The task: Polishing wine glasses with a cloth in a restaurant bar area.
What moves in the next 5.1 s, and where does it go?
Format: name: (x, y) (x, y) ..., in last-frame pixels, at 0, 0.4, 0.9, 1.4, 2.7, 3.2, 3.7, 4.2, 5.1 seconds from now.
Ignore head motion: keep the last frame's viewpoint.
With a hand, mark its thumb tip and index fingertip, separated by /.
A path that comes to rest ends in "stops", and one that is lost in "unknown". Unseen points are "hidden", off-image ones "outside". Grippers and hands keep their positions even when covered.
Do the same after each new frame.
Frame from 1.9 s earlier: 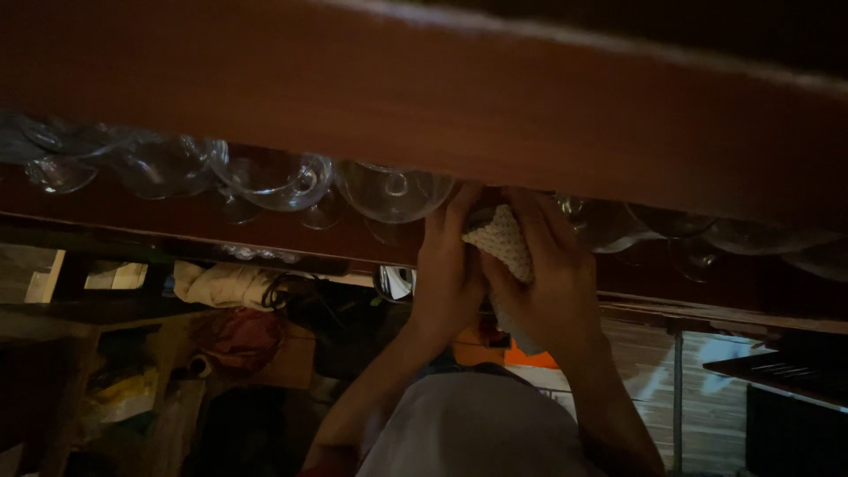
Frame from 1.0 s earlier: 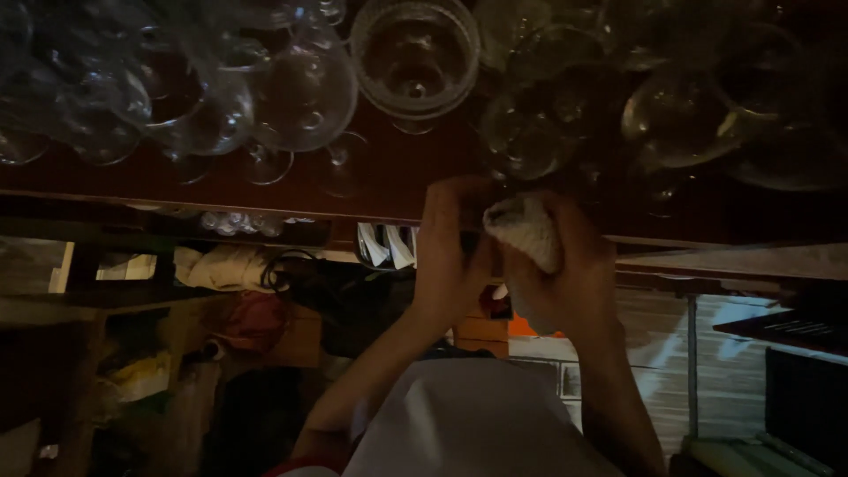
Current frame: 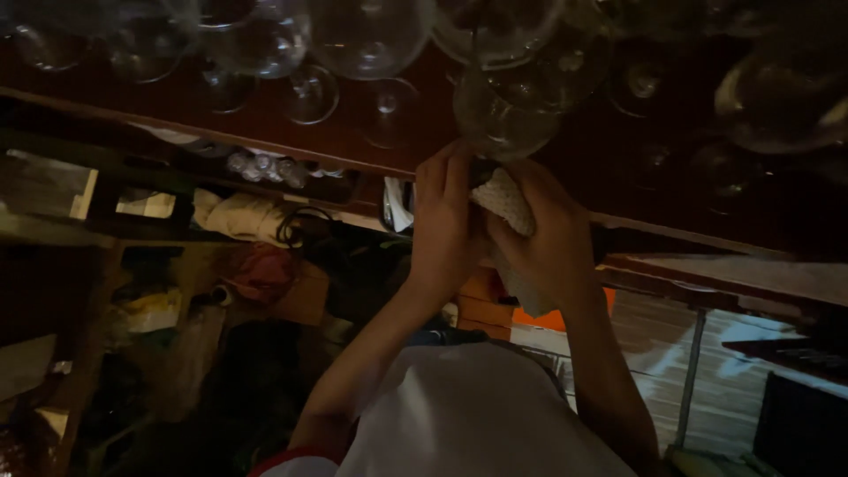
white knitted cloth: (505, 204) (475, 198) (491, 210) (546, 212) (546, 253) (536, 217) (529, 209) (527, 218) (519, 202)
large clear wine glass: outside outside outside outside outside outside outside outside (556, 19)
tall hurricane glass: (519, 82) (478, 67) (371, 78) stops
left hand: (481, 216)/(472, 144) (462, 207)/(444, 134) (451, 208)/(458, 182) (517, 217)/(534, 163) (507, 257)/(506, 231) (500, 227)/(517, 171) (502, 202)/(528, 123) (501, 204)/(519, 119) (478, 196)/(506, 129)
right hand: (490, 213)/(505, 161) (456, 207)/(473, 148) (470, 213)/(486, 161) (530, 227)/(552, 169) (515, 256)/(548, 224) (524, 220)/(533, 171) (508, 205)/(532, 126) (505, 205)/(529, 124) (494, 208)/(522, 127)

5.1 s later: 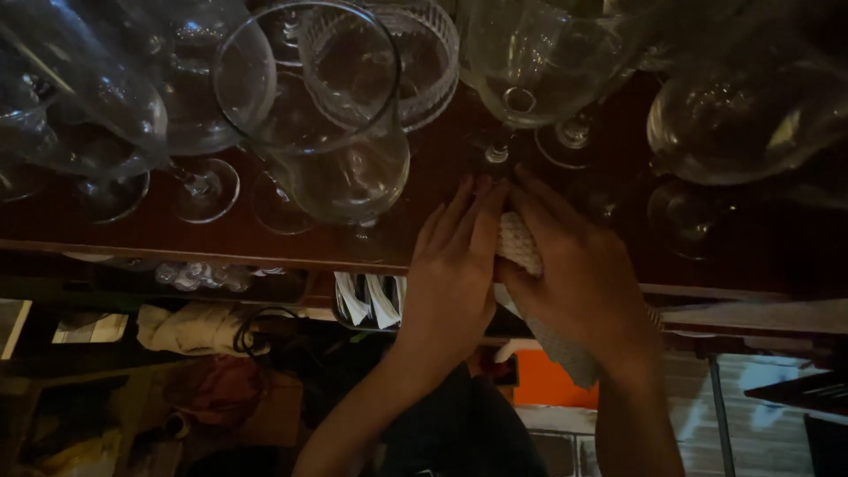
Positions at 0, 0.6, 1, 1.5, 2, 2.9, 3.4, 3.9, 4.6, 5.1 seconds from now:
white knitted cloth: (522, 258) (536, 269) (591, 285) (564, 296) (548, 288) (565, 326) (593, 349) (642, 344) (555, 330) (602, 341)
large clear wine glass: (537, 66) (578, 82) (577, 146) (577, 146) (577, 146) (573, 180) (573, 240) (537, 302) (491, 319) (549, 366)
left hand: (476, 258)/(496, 184) (499, 279)/(512, 210) (548, 291)/(545, 244) (527, 292)/(527, 251) (519, 298)/(526, 244) (572, 267)/(515, 196) (605, 313)/(508, 197) (574, 374)/(474, 236) (509, 392)/(473, 262) (547, 425)/(505, 292)
right hand: (496, 268)/(510, 180) (513, 286)/(526, 206) (557, 273)/(573, 235) (541, 281)/(549, 236) (528, 292)/(529, 229) (539, 287)/(568, 215) (558, 326)/(607, 252) (667, 332)/(725, 311) (578, 320)/(611, 272) (618, 311)/(612, 311)

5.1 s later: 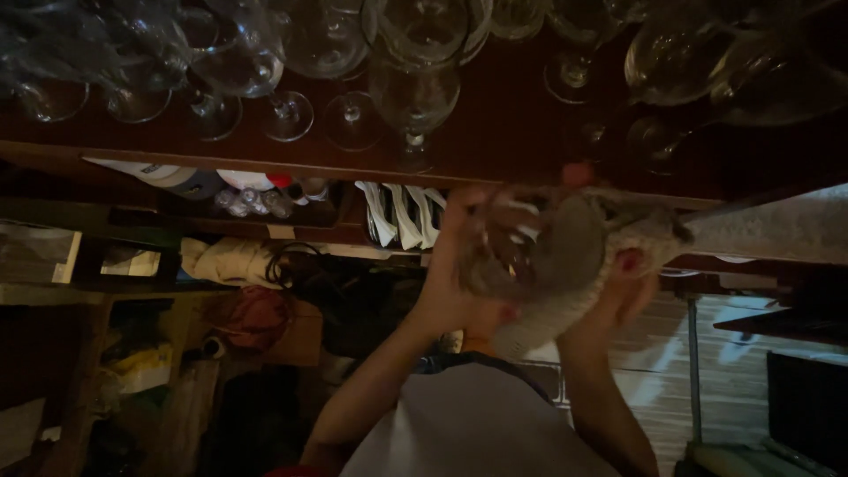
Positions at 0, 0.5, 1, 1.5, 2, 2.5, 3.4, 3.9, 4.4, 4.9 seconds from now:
white knitted cloth: (583, 265) (512, 299) (566, 246) (564, 235) (538, 257) (590, 269) (528, 205) (557, 181) (524, 270) (579, 230)
large clear wine glass: (527, 245) (521, 194) (503, 232) (506, 270) (495, 239) (487, 238) (491, 194) (495, 191) (488, 177) (490, 243)
left hand: (523, 295)/(494, 193) (512, 236)/(473, 161) (506, 288)/(466, 175) (504, 325)/(453, 174) (503, 314)/(473, 174) (500, 284)/(475, 174) (509, 249)/(478, 146) (525, 256)/(478, 155) (470, 291)/(456, 153) (507, 290)/(494, 185)
right hand: (599, 237)/(594, 239) (481, 307)/(521, 253) (575, 239)/(576, 195) (575, 204)/(555, 194) (538, 224)/(532, 200) (587, 254)/(603, 214) (523, 229)/(537, 175) (562, 220)/(592, 178) (507, 272)/(509, 263) (579, 257)/(562, 208)

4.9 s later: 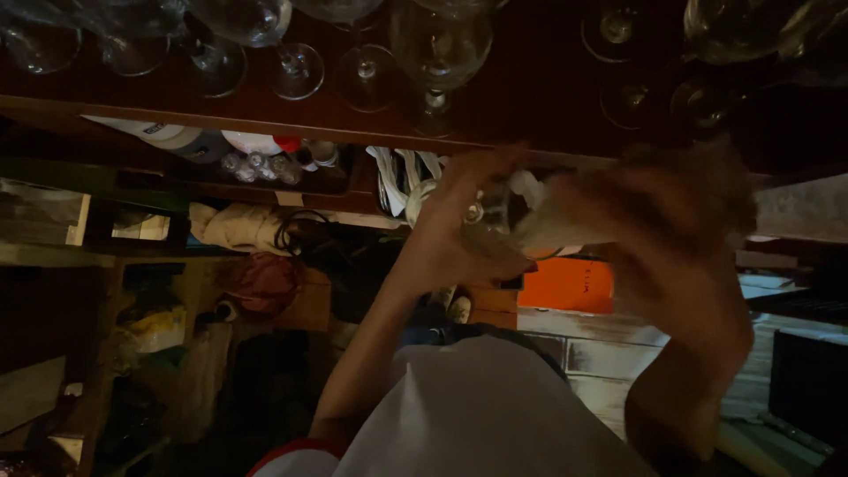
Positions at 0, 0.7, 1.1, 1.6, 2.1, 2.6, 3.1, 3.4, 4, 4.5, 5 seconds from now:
white knitted cloth: (610, 205) (532, 218) (496, 235) (483, 229) (482, 223) (491, 209) (492, 217) (516, 206) (579, 177) (573, 198) (604, 188)
large clear wine glass: (510, 219) (518, 221) (495, 217) (480, 214) (481, 210) (490, 202) (490, 205) (505, 201) (478, 160) (482, 140) (477, 123)
left hand: (526, 268)/(517, 155) (527, 278)/(520, 165) (511, 270)/(530, 177) (510, 272)/(508, 165) (520, 253)/(495, 162) (517, 242)/(494, 146) (513, 262)/(519, 159) (529, 249)/(514, 145) (512, 204)/(454, 113) (509, 184)/(438, 95) (506, 210)/(491, 161)
right hand: (607, 236)/(592, 182) (552, 247)/(557, 192) (510, 256)/(509, 227) (505, 238)/(496, 217) (491, 217)/(488, 196) (508, 201)/(498, 175) (504, 235)/(503, 216) (540, 206)/(523, 191) (537, 209)/(601, 152) (487, 222)/(491, 210) (524, 219)/(530, 195)

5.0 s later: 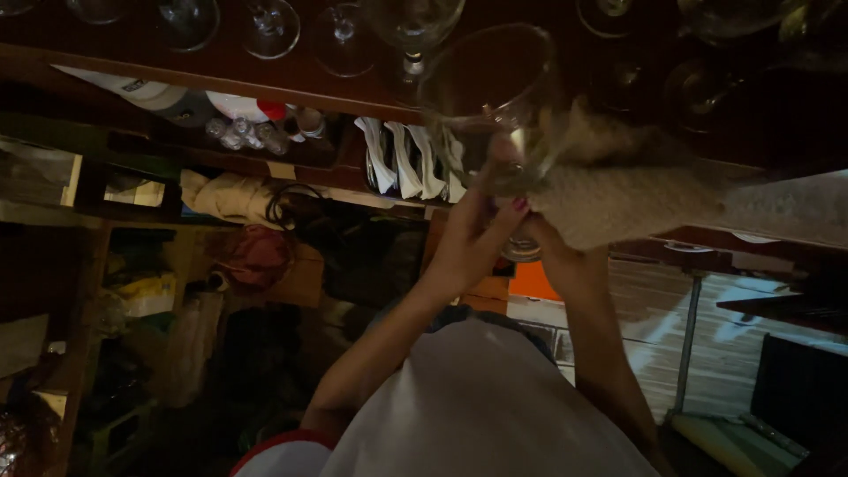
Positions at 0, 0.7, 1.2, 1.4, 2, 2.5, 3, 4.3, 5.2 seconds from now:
white knitted cloth: (616, 192) (560, 179) (545, 194) (562, 183) (615, 196) (594, 262) (592, 206) (629, 136) (618, 153)
large clear wine glass: (493, 117) (476, 104) (482, 105) (507, 105) (595, 91) (616, 98) (642, 101) (624, 39) (627, 8)
left hand: (518, 207)/(505, 156) (518, 185)/(512, 145) (511, 186)/(509, 158) (528, 193)/(518, 141) (559, 197)/(556, 161) (570, 189)/(566, 136) (554, 191)/(551, 142) (556, 129)/(548, 91) (542, 131)/(536, 96)
right hand: (532, 217)/(540, 194) (515, 226)/(531, 179) (509, 232)/(528, 190) (529, 223)/(529, 198) (562, 228)/(573, 201) (567, 237)/(596, 214) (576, 208)/(574, 186) (574, 155)/(581, 146) (603, 181)/(642, 119)

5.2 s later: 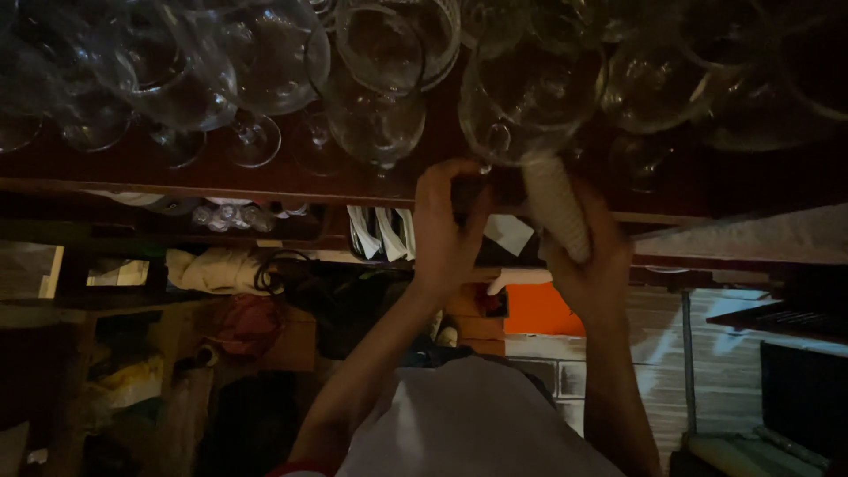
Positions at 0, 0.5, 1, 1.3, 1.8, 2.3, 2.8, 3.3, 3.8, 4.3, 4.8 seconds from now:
white knitted cloth: (556, 205) (493, 186) (488, 186) (484, 207) (504, 218) (505, 230) (551, 277) (619, 288) (613, 232) (609, 225) (584, 223)
large clear wine glass: (530, 95) (523, 66) (528, 55) (535, 54) stops
clear stemmed glass: (665, 77) (665, 77) (665, 77) (665, 77) (665, 77) (665, 77) (665, 77) (665, 77) (665, 77) (738, 101) (683, 100)
left hand: (484, 193)/(472, 166) (466, 199)/(468, 156) (478, 208)/(461, 146) (459, 218)/(452, 152) (490, 200)/(488, 160) (497, 206)/(490, 165) (531, 249)/(538, 233) (558, 251)/(560, 241) (559, 214)/(584, 179) (553, 217)/(604, 166) (538, 219)/(576, 168)
right hand: (549, 231)/(571, 174) (481, 223)/(500, 152) (479, 236)/(495, 150) (481, 243)/(477, 158) (493, 241)/(495, 171) (489, 247)/(497, 171) (554, 288)/(564, 235) (623, 319)/(655, 264) (620, 267)/(647, 195) (605, 248)/(618, 179) (591, 244)/(591, 178)

